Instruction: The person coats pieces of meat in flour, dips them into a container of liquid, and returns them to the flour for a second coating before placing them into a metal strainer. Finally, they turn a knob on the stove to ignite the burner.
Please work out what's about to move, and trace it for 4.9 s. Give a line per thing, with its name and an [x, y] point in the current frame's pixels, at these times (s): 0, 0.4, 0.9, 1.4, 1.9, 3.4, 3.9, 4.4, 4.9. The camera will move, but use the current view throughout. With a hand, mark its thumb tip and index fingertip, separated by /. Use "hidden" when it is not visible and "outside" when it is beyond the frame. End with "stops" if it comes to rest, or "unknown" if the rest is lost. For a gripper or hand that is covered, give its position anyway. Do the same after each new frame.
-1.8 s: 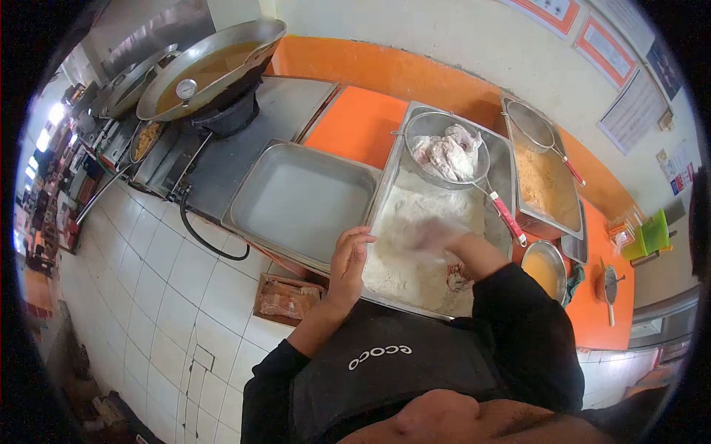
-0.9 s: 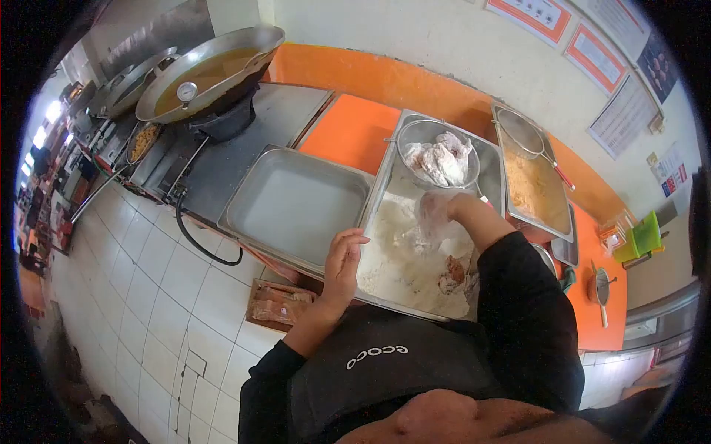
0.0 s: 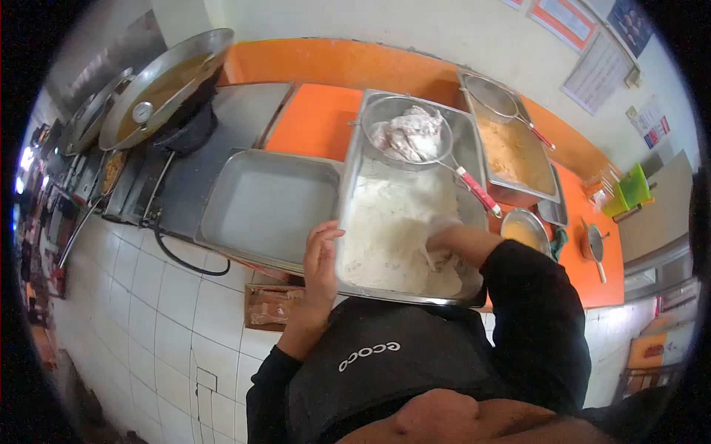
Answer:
chicken piece: [438, 255] [403, 244] [379, 240] [380, 234] [369, 233] [367, 215] stops
left hand: [330, 240]/[343, 234] [337, 242]/[344, 234] [335, 240]/[342, 234] [335, 240]/[344, 231] [226, 233]/[218, 225] [140, 222]/[147, 225] stops
right hand: [438, 248]/[438, 242] [420, 241]/[422, 233] [397, 284]/[387, 277] [373, 243]/[372, 237] [369, 238]/[361, 232] [380, 244]/[373, 223] [375, 238]/[372, 220] stops

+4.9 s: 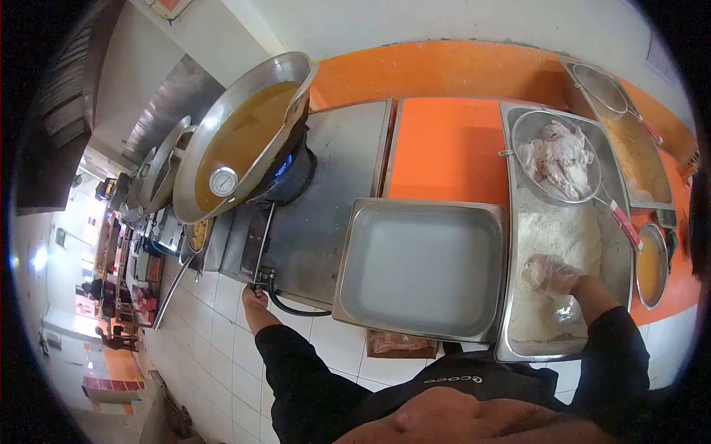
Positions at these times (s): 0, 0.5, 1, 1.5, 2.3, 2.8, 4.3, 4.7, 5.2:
chicken piece: [534, 271] [534, 270] [534, 270] [532, 271] [544, 246] [539, 243] [531, 240] [528, 238] [529, 261]
left hand: [248, 283]/[253, 284] [248, 283]/[252, 287] [249, 282]/[253, 282] [247, 280]/[253, 282] [262, 317]/[270, 320] [367, 406]/[369, 413] [389, 403]/[392, 409] [387, 407]/[391, 415] [389, 418]/[393, 424]
right hand: [531, 284]/[526, 272] [533, 286]/[530, 268] [529, 280]/[528, 266] [528, 282]/[528, 266] [546, 262]/[549, 243] [546, 255]/[544, 237] [532, 255]/[531, 240] [531, 247]/[531, 238] [539, 217]/[544, 203]

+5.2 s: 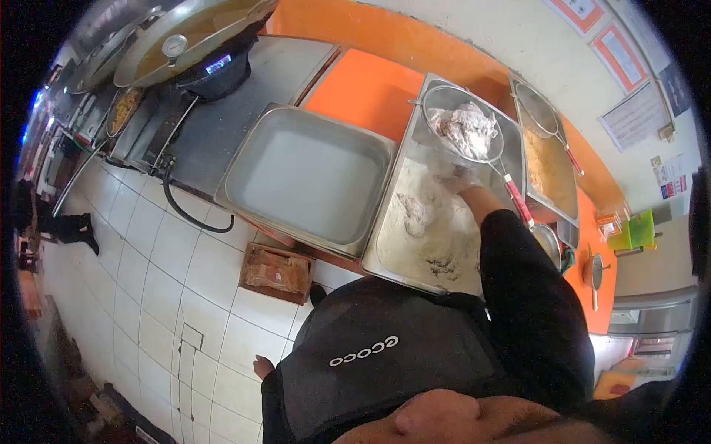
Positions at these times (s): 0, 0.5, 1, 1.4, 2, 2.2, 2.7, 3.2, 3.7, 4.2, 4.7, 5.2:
chicken piece: [414, 213] [410, 210] [420, 204] [418, 218] [421, 198] [411, 215] [430, 197] [430, 202] [462, 199] [457, 212] [363, 161] [317, 186]
left hand: [257, 355]/[260, 362] [258, 355]/[262, 363] [260, 352]/[266, 361] [259, 350]/[265, 358] [259, 349]/[264, 357] [259, 348]/[264, 357] [257, 346]/[262, 354] [261, 344]/[265, 353] [264, 346]/[267, 355] [267, 351]/[269, 359] [264, 357]/[269, 365] [280, 384]/[284, 387]
right hand: [433, 175]/[442, 167] [415, 229]/[407, 201] [423, 206]/[427, 194] [429, 222]/[432, 221] [430, 210]/[428, 204] [414, 261]/[393, 252] [425, 208]/[427, 199] [431, 216]/[436, 200] [453, 209]/[457, 193] [463, 205]/[470, 191] [378, 148]/[386, 135] [317, 186]/[326, 171]

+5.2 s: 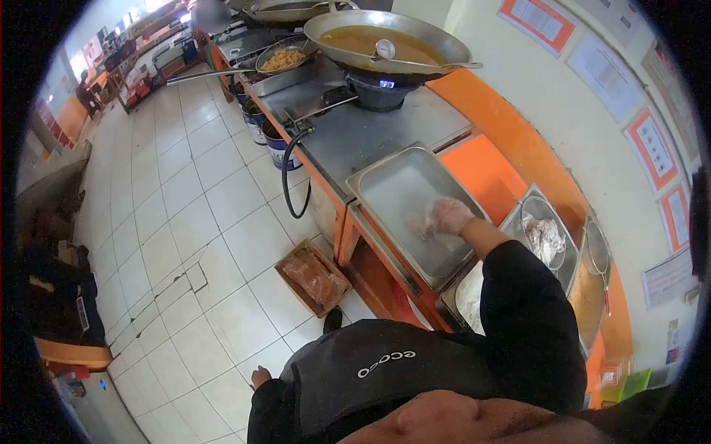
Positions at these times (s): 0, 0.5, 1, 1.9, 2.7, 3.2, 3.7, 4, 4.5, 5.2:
chicken piece: [421, 223] [448, 213] [483, 299] stops
chicken piece: [545, 238] [545, 238] [545, 238] [533, 219] [434, 214] [469, 219] [481, 302] stops
large chicken piece: hidden hidden hidden hidden hidden hidden [549, 238] [545, 237] [518, 219] [432, 221]
left hand: [259, 365]/[260, 371] [259, 336]/[257, 343] [265, 326]/[263, 335] [262, 347]/[260, 355] [261, 366]/[263, 375] [258, 339]/[257, 348] [262, 327]/[260, 336] [264, 334]/[262, 343] [264, 353]/[263, 357] [264, 366]/[264, 371]
right hand: [425, 222]/[435, 215] [462, 209]/[468, 202] [520, 257]/[522, 256] [548, 213]/[549, 206] [442, 219]/[451, 211] [492, 222]/[489, 214] [536, 239]/[544, 244] [540, 247]/[546, 233] [523, 210]/[532, 212] [440, 219]/[447, 216]

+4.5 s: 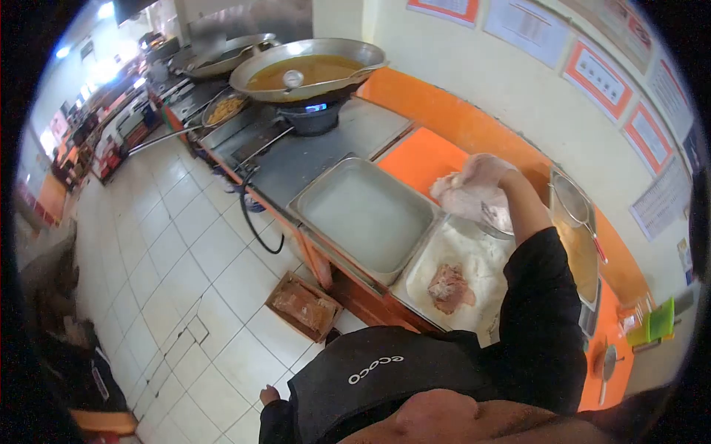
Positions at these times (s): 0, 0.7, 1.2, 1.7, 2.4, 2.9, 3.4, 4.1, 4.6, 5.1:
large chicken piece: [455, 195] [376, 222] [395, 201] [451, 294] [451, 294] [451, 294] [451, 294] [447, 285] [431, 285] [429, 283]
left hand: [268, 385]/[269, 389] [271, 397]/[273, 402] [259, 370]/[261, 380] [303, 269]/[299, 264] [458, 301]/[455, 293] [415, 273]/[404, 260] stops
right hand: [457, 185]/[471, 184] [383, 219]/[390, 214] [402, 204]/[411, 197] [457, 242]/[466, 237] [478, 235]/[475, 237] [463, 223]/[467, 221] [419, 267]/[416, 272] [438, 296]/[433, 286] [420, 295]/[423, 289] [426, 297]/[420, 278]

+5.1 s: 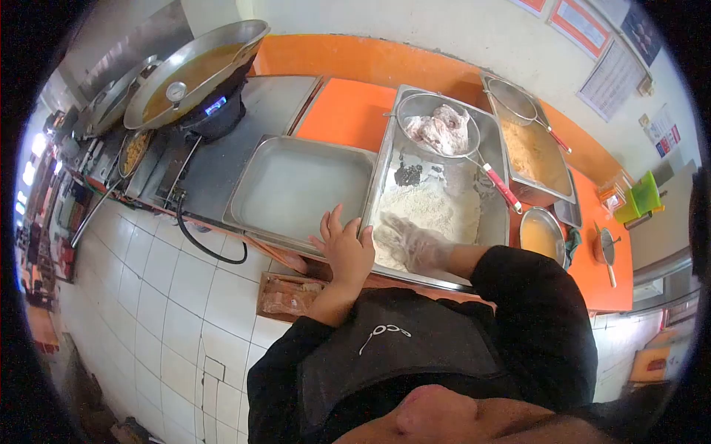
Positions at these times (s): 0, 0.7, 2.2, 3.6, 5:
large chicken piece: [394, 235] [403, 215] [402, 215] [418, 200] [395, 216]
right hand: [398, 250]/[384, 233] [436, 235]/[425, 227] [403, 229]/[402, 223] [418, 199]/[408, 189] [390, 226]/[393, 215]

